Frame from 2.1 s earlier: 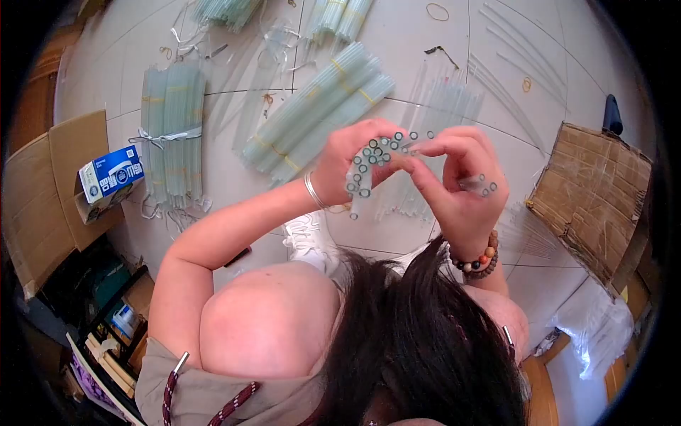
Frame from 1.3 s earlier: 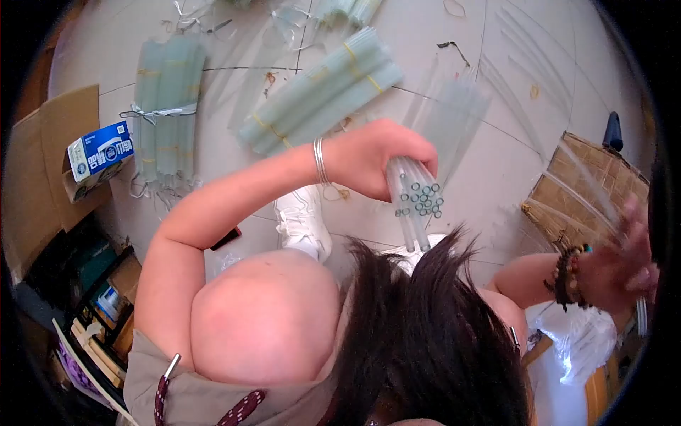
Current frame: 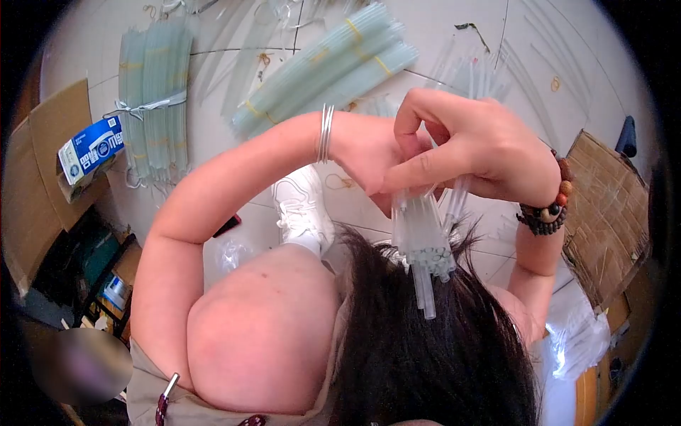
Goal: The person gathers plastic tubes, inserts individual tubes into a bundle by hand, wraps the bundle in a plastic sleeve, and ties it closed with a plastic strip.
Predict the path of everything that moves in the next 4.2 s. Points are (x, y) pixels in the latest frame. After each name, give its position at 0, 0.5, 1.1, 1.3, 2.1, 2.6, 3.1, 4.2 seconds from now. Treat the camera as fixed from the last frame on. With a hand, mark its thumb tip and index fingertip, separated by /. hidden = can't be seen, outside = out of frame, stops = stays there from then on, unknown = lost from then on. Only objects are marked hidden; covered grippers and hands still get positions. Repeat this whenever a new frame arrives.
bundle of clear plastic tubes: (417, 218) (422, 220) (456, 173) (437, 153) (434, 164) (447, 188) (403, 194) (418, 185)
small bunch of thin clear tubes: (458, 200) (463, 196) (610, 269) (568, 359) hidden hidden hidden hidden
left hand: (395, 216)/(425, 201) (400, 211)/(433, 194) (430, 190)/(446, 166) (444, 190)/(450, 175) (453, 181)/(461, 171) (451, 190)/(459, 171) (454, 190)/(438, 171) (434, 185)/(443, 153)
right hand: (442, 182)/(405, 186) (415, 191)/(401, 187) unknown

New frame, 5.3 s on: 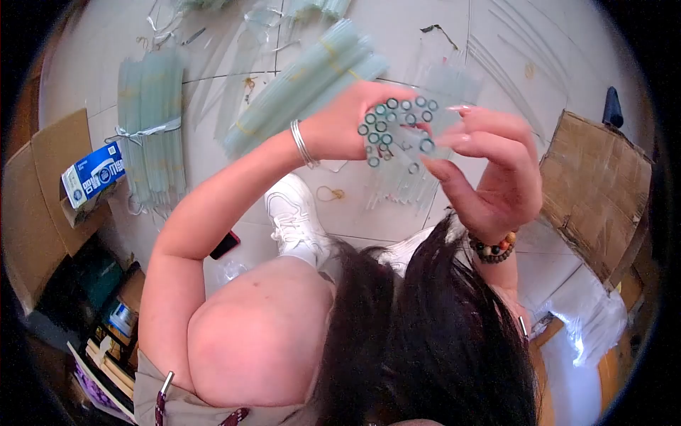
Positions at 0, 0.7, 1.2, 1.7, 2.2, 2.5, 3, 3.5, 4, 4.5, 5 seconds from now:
bundle of clear plastic tubes: (394, 128) (391, 116) (383, 124) (389, 124) (389, 121) (387, 122) (385, 121) (377, 131) (401, 129) (402, 137) (396, 154)
few clear plastic tubes: hidden (431, 135) (435, 141) (428, 138) (440, 158) (443, 157) (447, 139) (532, 204) (513, 219) (508, 217) (581, 188)
left hand: (407, 151)/(420, 125) (412, 150)/(421, 115) (410, 155)/(406, 119) (411, 153)/(414, 114) (409, 153)/(414, 113) (408, 158)/(413, 114) (406, 154)/(413, 110) (413, 137)/(401, 123) (423, 127)/(398, 112) (428, 129)/(406, 116) (418, 138)/(399, 128)
right hand: (429, 157)/(458, 134) (419, 139)/(435, 119) (411, 147)/(440, 124) (401, 158)/(432, 130) (401, 154)/(419, 134) (403, 155)/(413, 133) (401, 136)/(412, 123) (640, 285)/(622, 276) (436, 204)/(443, 183) (426, 192)/(436, 174) (648, 268)/(599, 202)

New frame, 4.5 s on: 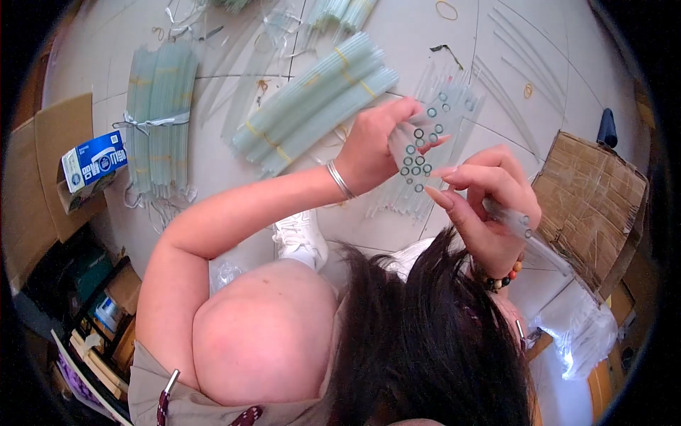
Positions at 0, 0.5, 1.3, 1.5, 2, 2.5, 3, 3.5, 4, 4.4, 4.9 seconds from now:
bundle of clear plastic tubes: (415, 145) (410, 164) (390, 174) (399, 164) (394, 122) (400, 118) (398, 119) (401, 118) (395, 128) (393, 131) (344, 98)
few clear plastic tubes: (509, 219) (573, 194) (250, 68) (248, 70) (248, 70) (248, 70) (248, 70) (248, 70) (248, 70) (248, 70) hidden
left hand: (439, 140)/(419, 126) (429, 147)/(412, 137) (378, 152)/(365, 133) (383, 145)/(374, 121) (422, 131)/(404, 116) (435, 148)/(427, 119) (420, 151)/(421, 112) (424, 149)/(420, 111) (419, 152)/(423, 113) (421, 153)/(420, 117) (417, 117)/(409, 112)
right hand: (438, 193)/(450, 176) (637, 257)/(589, 205) (258, 23)/(266, 34) (283, 15)/(290, 27) (421, 147)/(432, 124) (430, 152)/(446, 130) (411, 155)/(427, 138) (408, 152)/(423, 136) (410, 150)/(427, 142) (406, 162)/(420, 159) unknown

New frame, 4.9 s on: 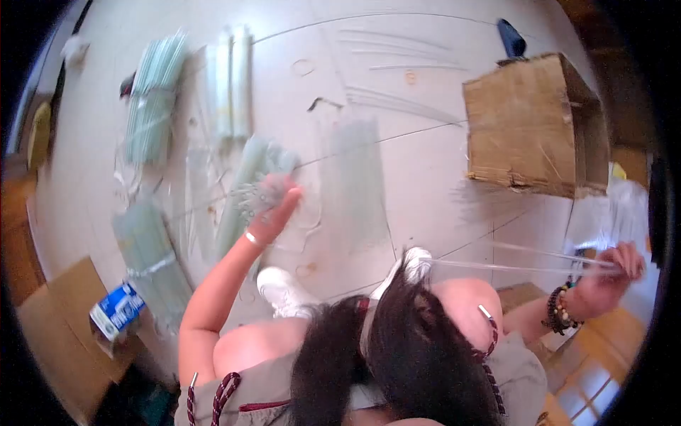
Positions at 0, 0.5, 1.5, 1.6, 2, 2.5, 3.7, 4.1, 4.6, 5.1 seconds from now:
bundle of clear plastic tubes: (264, 196) (342, 61) (395, 79) (397, 73) stops
bundle of clear tubes with one red-tipped tube: (354, 186) (354, 186) (354, 186) (354, 186) (354, 186) (345, 188) (331, 236) (327, 242) (334, 238) (337, 238)
left hand: (298, 192)/(293, 191) (405, 77)/(401, 65) (443, 80)/(441, 61) (415, 72)/(407, 65) (333, 163)/(321, 172) (360, 182)/(349, 182) (329, 232)/(327, 201) (322, 221)/(322, 201) (336, 228)/(333, 208) (338, 235)/(331, 213)
right hand: (637, 270)/(637, 274) (525, 234)/(523, 227) (488, 218)/(483, 218) (463, 202)/(454, 197) (391, 153)/(385, 168) (354, 213)/(347, 208) (314, 286)/(286, 230) (309, 287)/(271, 216) (325, 288)/(283, 214) (350, 282)/(325, 250)

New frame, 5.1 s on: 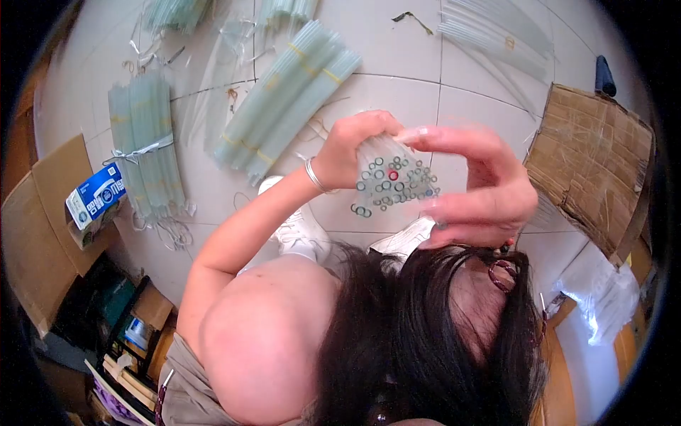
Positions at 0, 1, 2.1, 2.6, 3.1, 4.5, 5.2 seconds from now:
bundle of clear tubes with one red-tipped tube: (389, 173) (398, 170) (392, 158) (392, 171) (394, 166) (393, 165) (387, 155)
bunch of clear tubes with one blue-tipped tube: hidden (517, 205) (516, 223) (512, 232) (491, 234) (435, 195) (421, 186)
right hand: (430, 252)/(429, 197) (458, 197)/(466, 182) (438, 176)/(448, 157) (426, 203)/(431, 187) (418, 188)/(427, 169) (396, 176)/(423, 151) (392, 195)/(400, 169)

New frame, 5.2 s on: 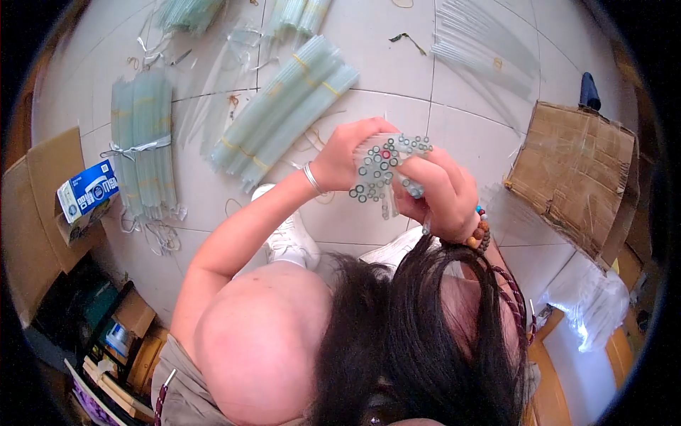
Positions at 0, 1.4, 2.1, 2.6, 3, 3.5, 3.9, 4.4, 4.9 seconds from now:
bundle of clear tubes with one red-tipped tube: (381, 163) (394, 171) (367, 181) (366, 174) (368, 147) (387, 173) (391, 183) (392, 175) (389, 178)
bunch of clear tubes with one blue-tipped tube: (413, 190) hidden (240, 47) (232, 48) (221, 79) stops
left hand: (391, 173)/(395, 138) (386, 184)/(396, 160) (359, 189)/(365, 170) (356, 184)/(362, 165) (368, 157)/(373, 138) (399, 170)/(401, 143) (402, 174)/(406, 150) (404, 171)/(407, 144) (404, 168)/(404, 144)

